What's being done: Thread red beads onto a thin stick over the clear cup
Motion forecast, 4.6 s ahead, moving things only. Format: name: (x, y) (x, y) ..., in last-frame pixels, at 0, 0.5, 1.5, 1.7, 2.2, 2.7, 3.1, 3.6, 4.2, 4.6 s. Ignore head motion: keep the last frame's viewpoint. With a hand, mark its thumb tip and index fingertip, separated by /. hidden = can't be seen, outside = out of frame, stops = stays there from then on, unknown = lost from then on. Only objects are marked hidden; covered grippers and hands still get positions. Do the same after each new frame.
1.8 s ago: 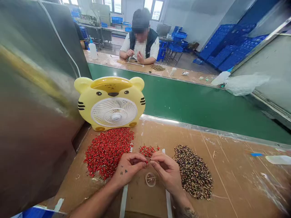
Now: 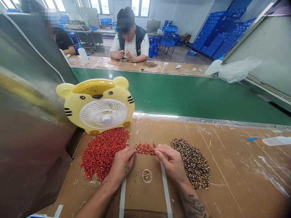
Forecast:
thin wooden stick: hidden (151, 173) (148, 176) (147, 174) (147, 173) (151, 165) (151, 163) (161, 162) hidden hidden
left hand: (134, 153)/(140, 153) (119, 154)/(123, 151) (124, 188)/(130, 189) (137, 164)/(140, 165) (140, 159)/(142, 159) (144, 165)/(146, 164) (145, 165)/(146, 164) (142, 162)/(144, 161) (142, 162)/(143, 160) (142, 162)/(142, 159)
right hand: (157, 151)/(153, 153) (158, 167)/(156, 167) (150, 173)/(149, 178) (151, 171)/(152, 179) (152, 172)/(155, 179) (159, 165)/(158, 169) (157, 164)/(156, 168) (157, 162)/(159, 166) (170, 151)/(170, 158) (164, 157)/(165, 159)

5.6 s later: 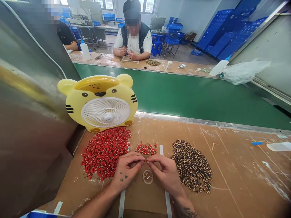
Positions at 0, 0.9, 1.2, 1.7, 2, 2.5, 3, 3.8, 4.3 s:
thin wooden stick: hidden hidden hidden hidden hidden (151, 173) (149, 173) (147, 178) (148, 177)
red bead: (145, 160) (145, 161) (146, 164) (156, 153) hidden hidden hidden hidden hidden
left hand: (143, 162)/(147, 161) (142, 162)/(147, 162) (143, 165)/(148, 166) (129, 148)/(133, 148) (127, 148)/(129, 150) (128, 147)/(129, 149) (129, 145)/(130, 148) (141, 158)/(140, 156) (142, 160)/(141, 158)
right hand: (149, 162)/(148, 164) (147, 164)/(144, 164) (147, 165)/(145, 167) (158, 154)/(157, 158) (156, 154)/(155, 159) (154, 171)/(154, 173) (151, 172)/(151, 175) (149, 177)/(150, 181) (150, 175)/(152, 180)

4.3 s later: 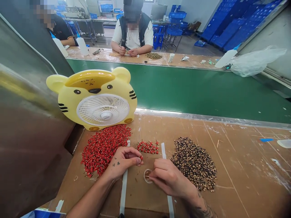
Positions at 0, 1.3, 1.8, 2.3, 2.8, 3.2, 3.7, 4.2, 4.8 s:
thin wooden stick: (148, 176) (158, 168) hidden hidden hidden hidden hidden hidden (151, 173)
red bead: (141, 159) (146, 164) (145, 164) (145, 164) (143, 159) (143, 159) (144, 160) (152, 148) hidden
left hand: (142, 160)/(141, 157) (146, 166)/(148, 164) (145, 167)/(146, 164) (145, 166)/(146, 163) (142, 160)/(144, 160) (141, 160)/(145, 161) (144, 161)/(146, 162) (126, 146)/(131, 144) (129, 145)/(129, 147)
right hand: (151, 174)/(153, 179) (162, 166)/(164, 172) (181, 147)/(177, 148) (176, 147)/(174, 150) (148, 160)/(144, 160) (147, 161)/(143, 162) (145, 161)/(144, 166) (153, 147)/(153, 150) (152, 173)/(152, 171)

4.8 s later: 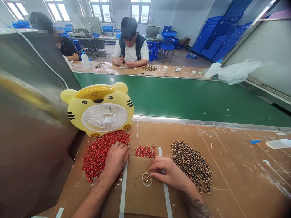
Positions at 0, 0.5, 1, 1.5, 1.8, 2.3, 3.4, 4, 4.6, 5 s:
thin wooden stick: (149, 176) (145, 180) (145, 180) (146, 178) (147, 178) (148, 178) (151, 168) (158, 153) (163, 142) hidden
red bead: hidden (132, 151) (132, 157) (138, 161) (137, 159) (139, 160) (141, 162) (141, 162) (139, 161) (138, 159)
left hand: (128, 150)/(128, 152) (129, 151)/(132, 152) (133, 157)/(128, 162) (139, 163)/(140, 160) (138, 160)/(137, 159) (139, 160)/(139, 157) (141, 162)/(141, 160) (141, 162)/(140, 161) (140, 161)/(140, 160) (138, 161)/(138, 159)
right hand: (150, 175)/(150, 174) (147, 178)/(148, 182) (147, 178)/(149, 182) (149, 176)/(152, 181) (149, 175)/(154, 181) (152, 175)/(155, 181) (157, 166)/(158, 172) (176, 147)/(172, 147) (167, 145)/(162, 146) (140, 162)/(141, 160)

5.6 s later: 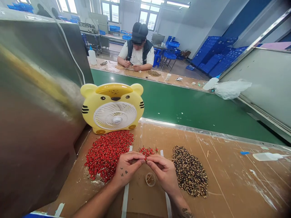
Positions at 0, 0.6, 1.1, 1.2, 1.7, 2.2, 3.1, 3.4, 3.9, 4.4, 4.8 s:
thin wooden stick: hidden hidden hidden hidden hidden (152, 176) (150, 180) (150, 177) (158, 167) (160, 168) (168, 153)
red bead: (145, 159) (145, 159) (163, 154) hidden hidden hidden hidden hidden hidden hidden hidden
left hand: (144, 160)/(146, 160) (145, 160)/(146, 161) (144, 147)/(149, 148) (146, 146)/(150, 148) (134, 143)/(137, 145) (133, 154)/(133, 157) (147, 166)/(147, 164) (147, 168)/(148, 164) (150, 169)/(150, 166) (150, 169)/(150, 167) (149, 166)/(148, 165)
right hand: (148, 161)/(145, 161) (147, 161)/(144, 161) (167, 156)/(163, 157) (166, 157)/(162, 158) (161, 169)/(160, 170) (153, 176)/(153, 178) (152, 178)/(154, 181) (152, 175)/(154, 181) (166, 167)/(164, 170) (167, 166)/(165, 170) (169, 154)/(167, 157)

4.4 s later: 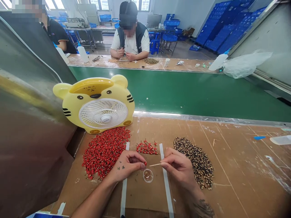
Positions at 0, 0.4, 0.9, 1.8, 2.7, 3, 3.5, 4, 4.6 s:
thin wooden stick: (155, 165) (166, 147) hidden hidden hidden hidden hidden hidden (152, 166)
red bead: (146, 164) (144, 161) (144, 164) (142, 158) (143, 158) (143, 157) (152, 151) (155, 145) hidden
black and gold bead: hidden hidden hidden (151, 156) (144, 157) (144, 157) hidden hidden hidden
left hand: (146, 166)/(146, 164) (144, 163)/(144, 162) (145, 166)/(144, 164) (143, 161)/(143, 159) (141, 159)/(143, 158) (141, 159)/(144, 160) (138, 152)/(142, 150) (128, 144)/(130, 146) (125, 142)/(129, 145)
right hand: (162, 163)/(161, 167) (167, 148)/(166, 151) (176, 144)/(175, 147) (154, 158)/(151, 158) (147, 160)/(144, 160) (145, 159)/(145, 159) (152, 151)/(153, 151) (157, 146)/(155, 146) (154, 164)/(154, 166)

